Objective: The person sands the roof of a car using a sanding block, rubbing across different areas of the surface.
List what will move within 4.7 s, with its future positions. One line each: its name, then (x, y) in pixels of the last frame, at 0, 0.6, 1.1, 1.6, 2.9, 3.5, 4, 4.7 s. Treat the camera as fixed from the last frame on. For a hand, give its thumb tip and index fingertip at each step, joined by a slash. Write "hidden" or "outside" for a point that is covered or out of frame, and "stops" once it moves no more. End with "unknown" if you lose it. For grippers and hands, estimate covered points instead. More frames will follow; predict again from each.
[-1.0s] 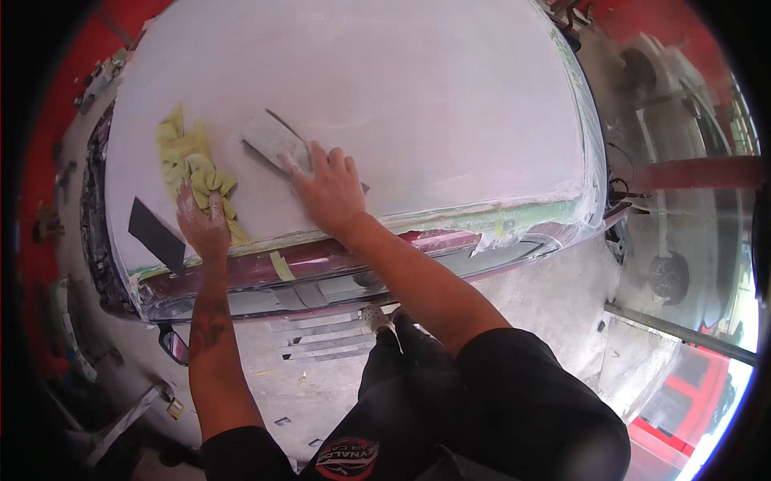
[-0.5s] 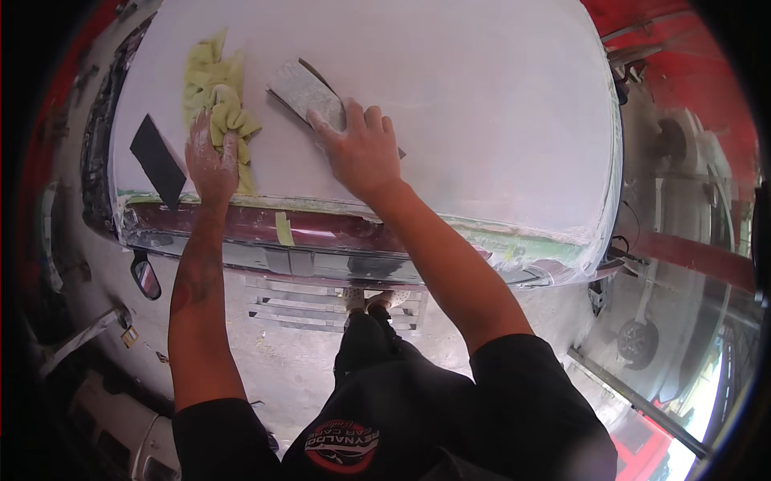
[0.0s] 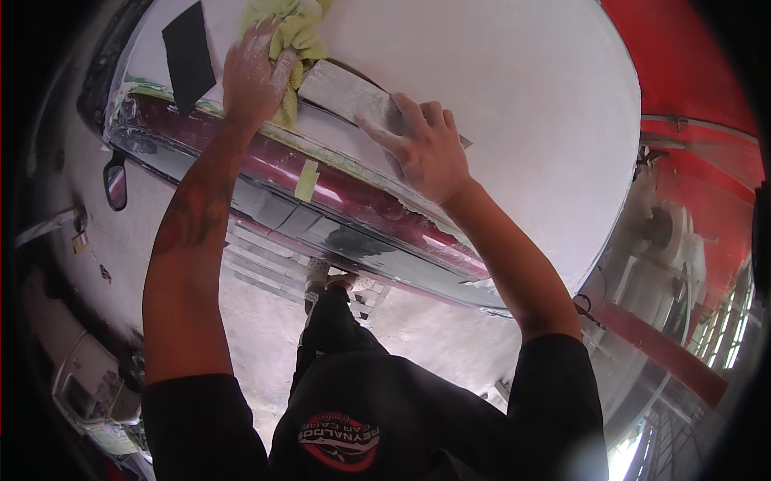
long gray sanding block: (381, 112) (420, 166) (430, 176) (434, 113) (591, 201) (580, 205) (597, 194) (523, 74)
left hand: (293, 52)/(283, 21) (277, 61)/(268, 25) (278, 60)/(268, 26) (281, 52)/(274, 22) (269, 50)/(271, 18) (261, 51)/(259, 23) (260, 54)/(259, 24) (263, 57)/(258, 27)
right hand: (414, 160)/(380, 135) (449, 200)/(414, 178) (458, 209)/(426, 187) (451, 147)/(438, 118) (570, 196)/(586, 192) (557, 197)/(575, 190) (580, 184)/(595, 179) (517, 81)/(526, 65)

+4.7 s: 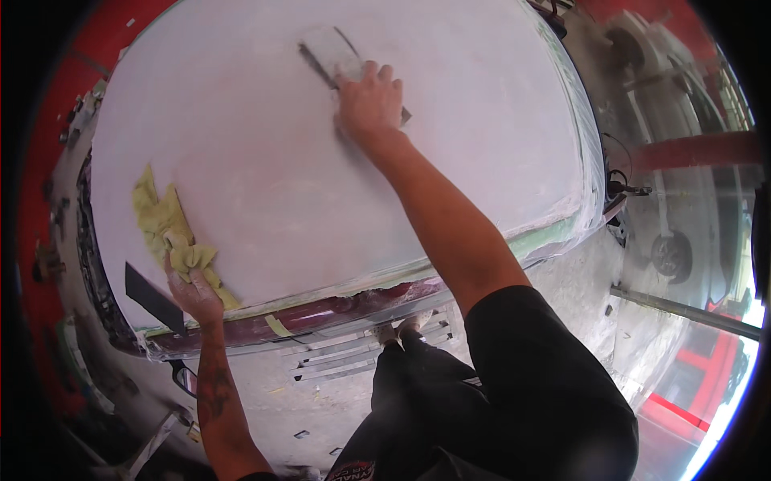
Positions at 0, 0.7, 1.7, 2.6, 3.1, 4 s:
long gray sanding block: (353, 82) (392, 106) (449, 94) (467, 60) (421, 132) (437, 124)
right hand: (354, 94)/(348, 72) (406, 124)/(396, 97) (456, 115)/(451, 89) (468, 80)/(476, 53) (435, 155)/(430, 125) (450, 142)/(444, 112)

